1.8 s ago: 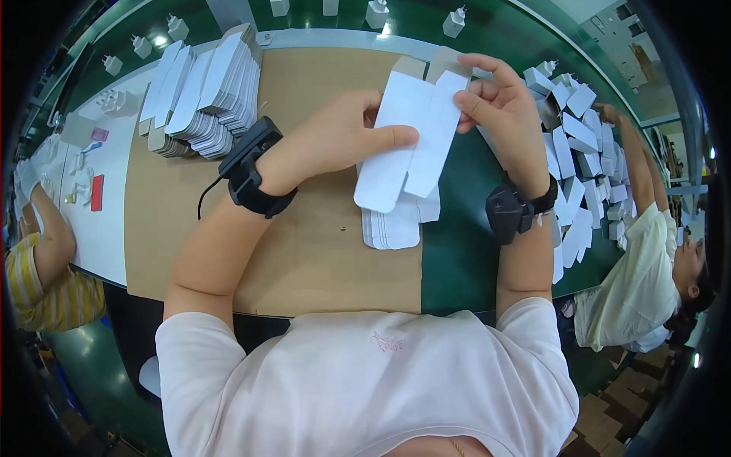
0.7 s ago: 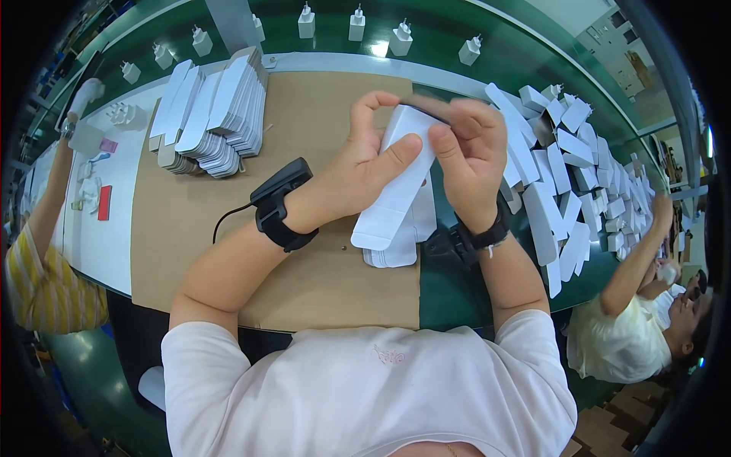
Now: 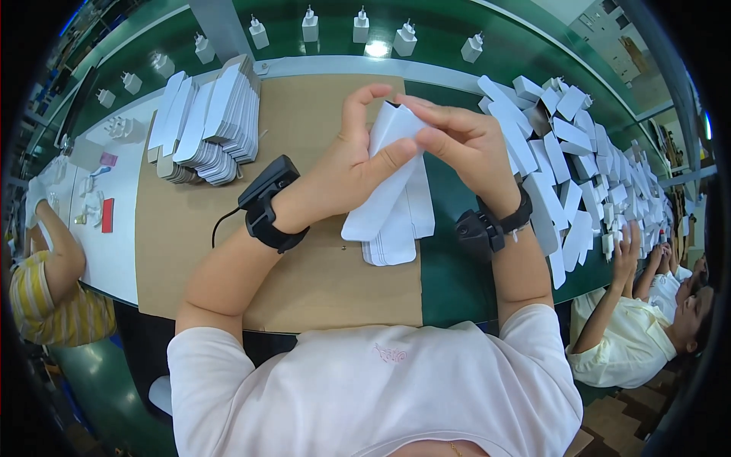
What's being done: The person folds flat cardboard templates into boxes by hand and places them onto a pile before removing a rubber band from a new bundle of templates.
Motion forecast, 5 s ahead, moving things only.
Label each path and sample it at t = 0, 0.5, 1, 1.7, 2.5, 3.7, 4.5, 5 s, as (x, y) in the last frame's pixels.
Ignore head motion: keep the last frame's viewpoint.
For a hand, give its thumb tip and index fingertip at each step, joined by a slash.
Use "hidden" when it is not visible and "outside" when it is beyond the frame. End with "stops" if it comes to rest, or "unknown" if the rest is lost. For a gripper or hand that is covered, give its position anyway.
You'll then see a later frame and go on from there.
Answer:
white cardboard box template: (386, 171) (399, 160) hidden hidden hidden hidden hidden hidden
white cardboard box template: (408, 217) (408, 217) (408, 217) (423, 208) (430, 182) (415, 164) (394, 164) (521, 108)
left hand: (414, 148)/(386, 91) (413, 157)/(384, 95) (374, 177)/(364, 120) (363, 177)/(369, 149) (361, 127)/(342, 110) (414, 155)/(393, 108) (417, 156)/(380, 97) (377, 182)/(374, 116)
right hand: (427, 132)/(410, 101) (445, 138)/(442, 74) (442, 141)/(448, 127) (403, 161)/(403, 147) (383, 187)/(387, 140) (443, 126)/(418, 125) (427, 129)/(408, 106) (512, 108)/(511, 88)

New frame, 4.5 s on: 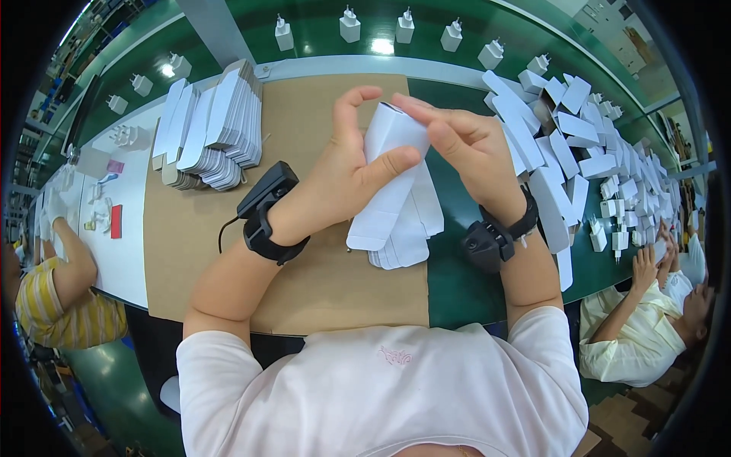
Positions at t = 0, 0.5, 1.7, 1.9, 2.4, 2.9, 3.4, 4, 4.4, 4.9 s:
white cardboard box template: (388, 174) (526, 104) hidden hidden hidden hidden hidden hidden hidden hidden
white cardboard box template: (416, 223) (416, 223) (418, 161) (404, 178) (390, 175) (381, 172) (527, 157) hidden hidden hidden
white cardboard box template: hidden hidden (409, 219) (409, 219) (409, 219) (409, 219) (409, 219) (400, 195) (392, 187) (377, 210)
left hand: (419, 158)/(380, 97) (381, 183)/(376, 115) (409, 155)/(385, 102) (400, 141)/(383, 111) (409, 153)/(380, 96) (410, 159)/(383, 94) (388, 162)/(369, 106) (378, 184)/(348, 136) (387, 189)/(374, 190) (405, 216)/(360, 156)
right hand: (428, 130)/(408, 107) (518, 104)/(516, 83) (409, 136)/(421, 113) (406, 121)/(397, 137) (429, 123)/(408, 104) (420, 134)/(402, 109) (561, 110)/(551, 88) (421, 174)/(424, 154) (400, 165)/(392, 121) (394, 198)/(409, 177)

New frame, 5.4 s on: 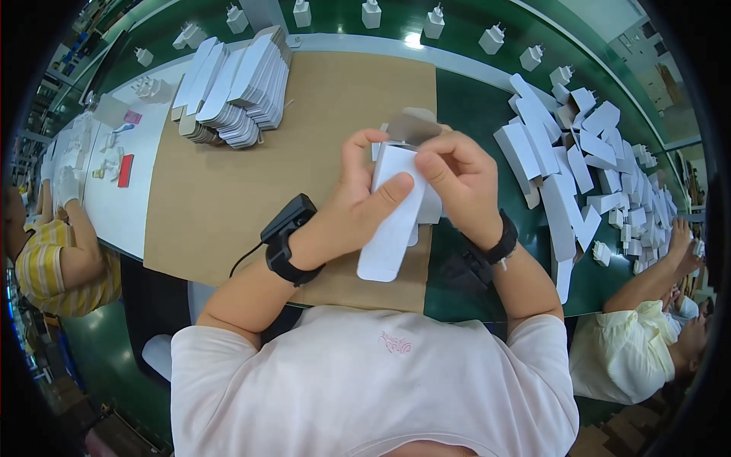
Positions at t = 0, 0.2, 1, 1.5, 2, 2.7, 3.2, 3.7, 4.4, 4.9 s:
white cardboard box template: (429, 208) (429, 208) (429, 208) (429, 208) (405, 182) (396, 187) (402, 159) (393, 190) (385, 202) (384, 201)
left hand: (409, 180)/(387, 138) (409, 183)/(382, 129) (409, 189)/(381, 132) (392, 194)/(372, 138) (399, 196)/(384, 143) (411, 197)/(382, 148) (399, 179)/(388, 168) (415, 209)/(400, 153) (399, 191)/(374, 120) (398, 195)/(375, 123)
right hand: (426, 155)/(419, 163) (429, 161)/(412, 142) (421, 168)/(405, 150) (479, 134)/(484, 108) (427, 161)/(421, 132) (428, 156)/(428, 138) (435, 139)/(433, 105) (411, 185)/(428, 166) (429, 165)/(410, 144) (427, 155)/(410, 139)

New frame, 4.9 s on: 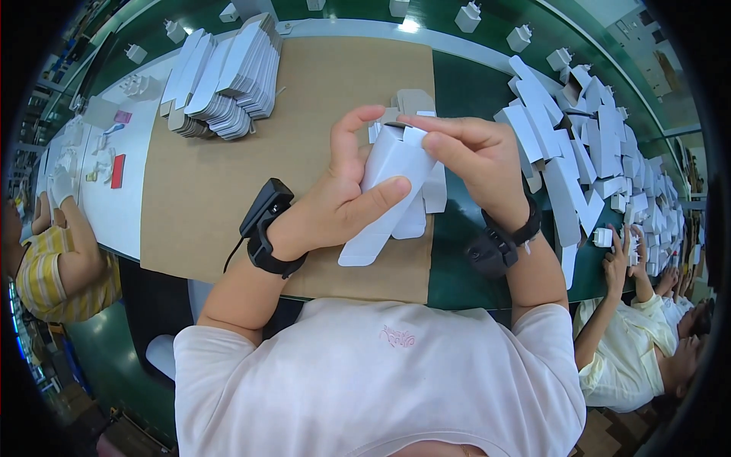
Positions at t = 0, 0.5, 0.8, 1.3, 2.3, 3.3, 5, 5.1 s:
white cardboard box template: (388, 192) (565, 147) hidden hidden hidden hidden hidden hidden
white cardboard box template: (425, 200) (425, 200) (425, 200) (418, 158) (390, 195) (444, 152) hidden hidden
white cardboard box template: hidden hidden hidden hidden (424, 213) (424, 213) (410, 156) (411, 158)
left hand: (401, 183)/(374, 107) (399, 177)/(375, 121) (392, 182)/(368, 123) (406, 174)/(383, 141) (401, 163)/(387, 120) (394, 163)/(376, 108) (400, 174)/(380, 180) (401, 174)/(382, 176)
right hand: (431, 140)/(412, 124) (596, 109)/(587, 93) (480, 122)/(479, 100) (451, 130)/(449, 102) (421, 148)/(415, 153) (509, 109)/(498, 86) (416, 149)/(422, 99) (413, 153)/(423, 104)

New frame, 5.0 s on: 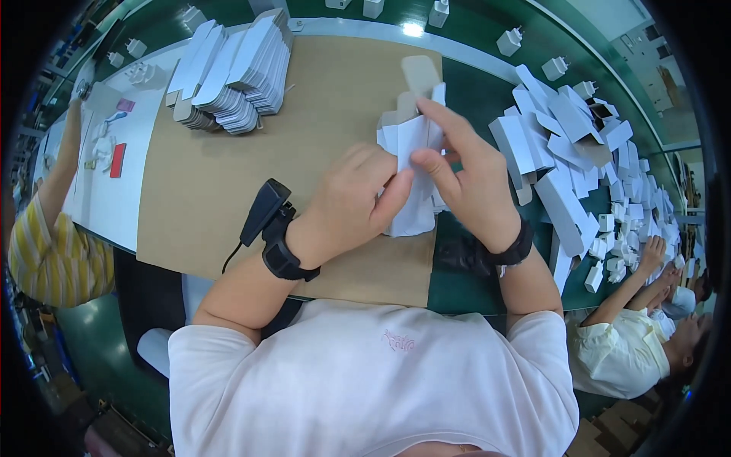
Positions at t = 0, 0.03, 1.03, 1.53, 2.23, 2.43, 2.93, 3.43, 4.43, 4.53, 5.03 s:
white cardboard box template: (416, 160) (416, 162) (392, 198) (393, 199) (574, 117) hidden hidden hidden hidden hidden hidden
white cardboard box template: hidden hidden (426, 208) (426, 208) (426, 208) (422, 170) (412, 154) (374, 213) (402, 189) (398, 194) hidden
left hand: (404, 177)/(384, 182) (405, 177)/(386, 178) (413, 173)/(384, 112) (422, 192)/(391, 116) (398, 188)/(386, 133) (397, 187)/(383, 131) (405, 171)/(396, 163) (431, 191)/(417, 130) (420, 191)/(389, 116) (416, 186)/(388, 117) (390, 189)/(379, 129)
right hand: (421, 153)/(430, 106) (417, 157)/(430, 111) (432, 161)/(420, 127) (429, 170)/(407, 140) (585, 119)/(587, 105) (445, 154)/(453, 141) (418, 162)/(430, 113) (444, 139)/(457, 145) (433, 158)/(413, 133) (432, 168)/(417, 138) (501, 126)/(505, 108)

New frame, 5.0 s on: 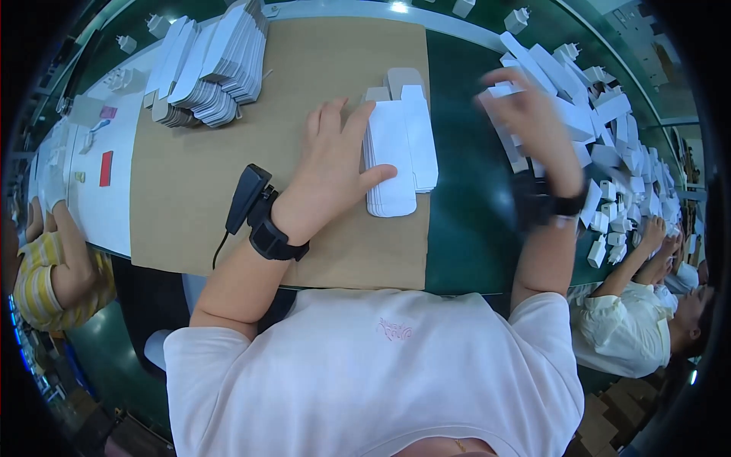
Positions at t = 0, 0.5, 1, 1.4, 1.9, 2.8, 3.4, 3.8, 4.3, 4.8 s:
white cardboard box template: (401, 146) (401, 146) (407, 143) (406, 120) (409, 138) (385, 175) (500, 133) hidden hidden hidden
white cardboard box template: hidden hidden hidden hidden (410, 193) (410, 193) (410, 193) (410, 144) (406, 133) (398, 173)
left hand: (386, 169)/(371, 107) (391, 168)/(362, 102) (406, 178)/(369, 112) (409, 161)/(364, 106) (409, 167)/(388, 140) (409, 166)/(378, 89) (401, 167)/(379, 97) (390, 169)/(371, 101) (396, 144)/(379, 146) (418, 172)/(388, 109)
right hand: (500, 100)/(503, 81) (425, 133)/(435, 116) (430, 140)/(439, 136) (434, 111)/(441, 96) (411, 148)/(422, 111) (434, 124)/(411, 102) (539, 88)/(531, 73) (438, 124)/(446, 105) (421, 127)/(421, 73) (419, 137)/(428, 100)

